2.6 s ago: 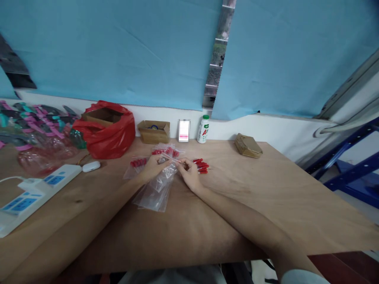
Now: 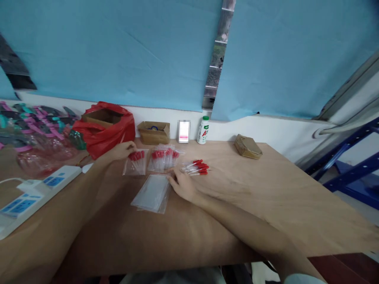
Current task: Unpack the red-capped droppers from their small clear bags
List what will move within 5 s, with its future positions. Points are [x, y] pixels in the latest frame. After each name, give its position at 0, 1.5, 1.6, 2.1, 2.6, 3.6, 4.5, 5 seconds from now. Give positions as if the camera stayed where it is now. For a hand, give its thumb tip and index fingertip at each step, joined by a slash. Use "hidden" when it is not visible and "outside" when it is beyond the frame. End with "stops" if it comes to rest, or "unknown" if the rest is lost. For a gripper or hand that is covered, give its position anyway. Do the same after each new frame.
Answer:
small clear zip bag: [136, 163] [183, 160] [181, 160] [178, 145] [179, 141] [180, 138] [178, 134] [179, 138]
bunch of red-capped droppers: [137, 159] [183, 163] [181, 163] [179, 146] [180, 141] [181, 138] [179, 134] [179, 137]
left hand: [140, 150]/[136, 151] [181, 154]/[179, 160] [182, 154]/[179, 161] [181, 136]/[180, 140] [178, 128]/[175, 136] [183, 150]/[179, 131] [182, 141]/[180, 130] [178, 131]/[177, 131]
right hand: [169, 177]/[167, 172] [182, 158]/[184, 158] [181, 159]/[183, 158] [181, 137]/[184, 138] [184, 130]/[188, 134] [194, 133]/[196, 129] [189, 138]/[182, 129] [189, 142]/[181, 128]

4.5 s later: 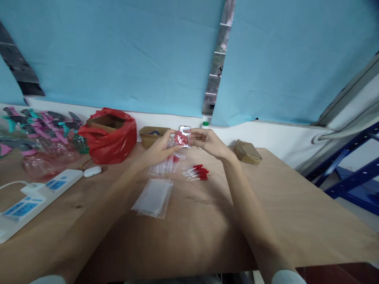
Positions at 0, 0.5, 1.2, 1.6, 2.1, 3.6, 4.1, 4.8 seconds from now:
small clear zip bag: [179, 140] [180, 144] [180, 146] [178, 148] [178, 145] stops
bunch of red-capped droppers: [180, 140] [180, 143] [181, 144] [180, 146] [182, 143] [194, 167] [194, 167] hidden
left hand: [183, 146]/[181, 136] [179, 136]/[178, 137] [178, 138]/[176, 140] [178, 140]/[177, 144] [176, 136]/[174, 139] [174, 141]/[173, 138] stops
right hand: [190, 143]/[183, 134] [190, 147]/[182, 133] [186, 144]/[179, 136] [182, 142]/[180, 139] [185, 139]/[185, 136] [202, 167]/[198, 164] [205, 165]/[201, 163] [195, 165]/[194, 164]

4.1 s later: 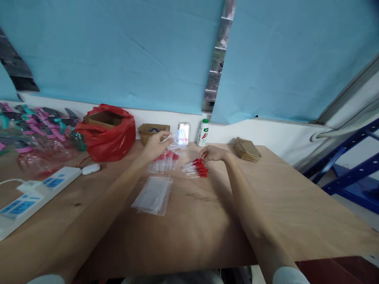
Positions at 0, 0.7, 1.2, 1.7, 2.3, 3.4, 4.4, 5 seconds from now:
right hand: [204, 163]/[200, 160] [195, 162]/[193, 161] [196, 158]/[194, 158] [195, 159]/[192, 160] [192, 155]/[193, 161] [183, 161]/[181, 161] unknown

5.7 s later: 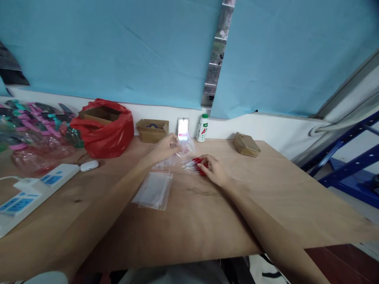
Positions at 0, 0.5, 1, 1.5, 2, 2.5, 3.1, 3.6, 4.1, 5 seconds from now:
small clear zip bag: [185, 146] [186, 164] [182, 167] [183, 170] [185, 175] [187, 181] [186, 182] [186, 182] stops
left hand: [184, 148]/[179, 144] [187, 163]/[186, 158] [173, 162]/[171, 163] [171, 161]/[168, 166] [171, 166]/[170, 168] [185, 177]/[187, 175] [182, 176]/[183, 176] [181, 175]/[181, 177] [183, 174]/[181, 177] [184, 175]/[184, 174]
right hand: [199, 165]/[199, 161] [199, 163]/[199, 168] [194, 167]/[193, 172] [194, 167]/[194, 171] [197, 165]/[198, 167] [187, 176]/[187, 178] stops

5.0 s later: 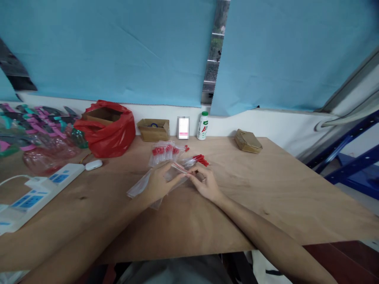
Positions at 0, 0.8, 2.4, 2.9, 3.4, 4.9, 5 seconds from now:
small clear zip bag: [179, 177] [177, 181] [156, 188] [154, 185] [154, 185] hidden hidden
small clear zip bag: hidden hidden [166, 154] [166, 154] hidden [188, 169] [190, 169]
bunch of red-capped droppers: hidden hidden [166, 152] [166, 152] hidden [189, 166] [192, 167]
left hand: [183, 172]/[183, 172] [177, 166]/[178, 169] [169, 169]/[167, 159] [157, 146]/[159, 139] unknown
right hand: [187, 175]/[188, 177] [188, 172]/[187, 170] [192, 168]/[188, 163] [191, 169]/[187, 165] [191, 169]/[187, 164] [197, 161]/[196, 165] [197, 161]/[199, 165]

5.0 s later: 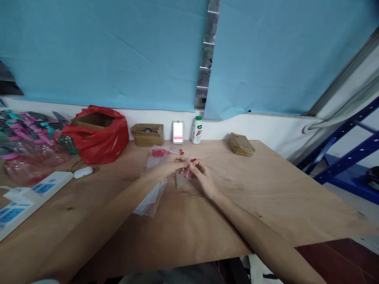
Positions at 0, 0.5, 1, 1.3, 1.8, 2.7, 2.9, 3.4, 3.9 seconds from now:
small clear zip bag: [184, 174] [185, 176] [188, 178] [190, 171] [190, 170] [191, 163] [191, 163] [187, 160] [187, 163]
bunch of red-capped droppers: [185, 172] [187, 173] [189, 174] [191, 170] [193, 170] [192, 163] [192, 163] [189, 158] [191, 162]
left hand: [193, 164]/[190, 166] [196, 161]/[191, 169] [195, 162]/[191, 170] [191, 157]/[187, 163] [194, 162]/[191, 167] [187, 171]/[190, 153] [188, 173]/[189, 154] [186, 163]/[187, 154] [188, 166]/[190, 161]
right hand: [190, 166]/[193, 170] [192, 166]/[192, 172] [194, 166]/[194, 173] [201, 161]/[202, 168] [194, 163]/[194, 159] [198, 160]/[197, 157] [198, 162]/[203, 157] [195, 164]/[195, 154] [192, 166]/[193, 157]

